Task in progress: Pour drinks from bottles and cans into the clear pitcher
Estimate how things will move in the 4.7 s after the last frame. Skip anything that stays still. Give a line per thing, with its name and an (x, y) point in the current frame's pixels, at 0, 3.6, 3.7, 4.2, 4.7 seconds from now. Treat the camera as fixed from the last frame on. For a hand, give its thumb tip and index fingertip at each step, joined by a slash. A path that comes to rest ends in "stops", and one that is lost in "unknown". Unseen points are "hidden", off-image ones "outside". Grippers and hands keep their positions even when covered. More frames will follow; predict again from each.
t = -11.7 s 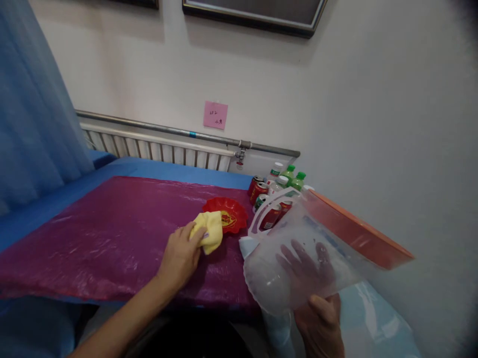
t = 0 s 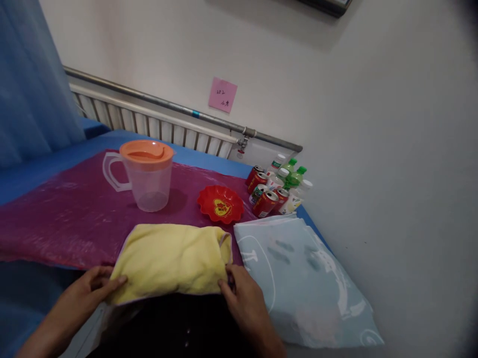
yellow cleaning cloth: (174, 261) (184, 238) (182, 225) (184, 229) (181, 248)
right hand: (223, 281)/(221, 274) (226, 258)/(222, 264) (241, 234)/(238, 235) (263, 211)/(263, 209) (240, 281)/(232, 281)

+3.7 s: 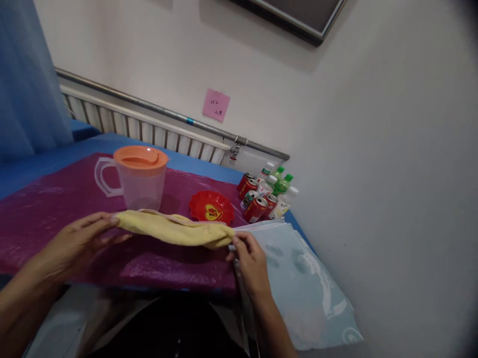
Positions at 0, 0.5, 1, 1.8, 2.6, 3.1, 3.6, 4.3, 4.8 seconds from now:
yellow cleaning cloth: (176, 230) (178, 234) (174, 253) (147, 248) (151, 248) (146, 247) (149, 240) (166, 249) (107, 246)
left hand: (123, 223)/(123, 220) (118, 185)/(112, 185) (114, 255)/(109, 254) (107, 253)/(114, 251) (121, 243)/(119, 236) (106, 258)/(105, 254) (115, 247)/(109, 240) (149, 240)/(161, 240) (113, 243)/(112, 231)
right hand: (233, 238)/(230, 239) (253, 216)/(254, 213) (231, 284)/(224, 285) (137, 244)/(118, 238) (181, 243)/(170, 235) (172, 233)/(170, 222) (164, 268)/(157, 255) (183, 239)/(176, 231) (211, 235)/(211, 219)

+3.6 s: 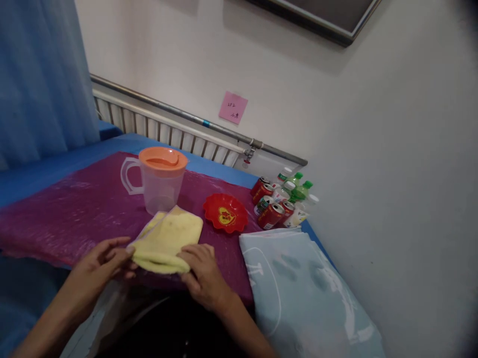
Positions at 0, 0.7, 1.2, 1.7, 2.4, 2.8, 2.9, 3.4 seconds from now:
red scalloped plastic dish: (225, 214) (225, 214) (225, 214) (244, 206) (245, 209) stops
yellow cleaning cloth: (167, 241) (184, 251) (130, 244) (226, 224) (94, 241) (100, 218) (106, 221) outside
left hand: (138, 246)/(130, 238) (168, 242)/(178, 241) (135, 241)/(134, 229) (215, 234)/(224, 218) (85, 250)/(112, 238) (99, 214)/(110, 202) (114, 215)/(126, 203) outside/(0, 168)
right hand: (180, 270)/(174, 256) (201, 243)/(193, 234) (225, 240)/(226, 224) (256, 222)/(252, 225) (253, 224)/(253, 228) stops

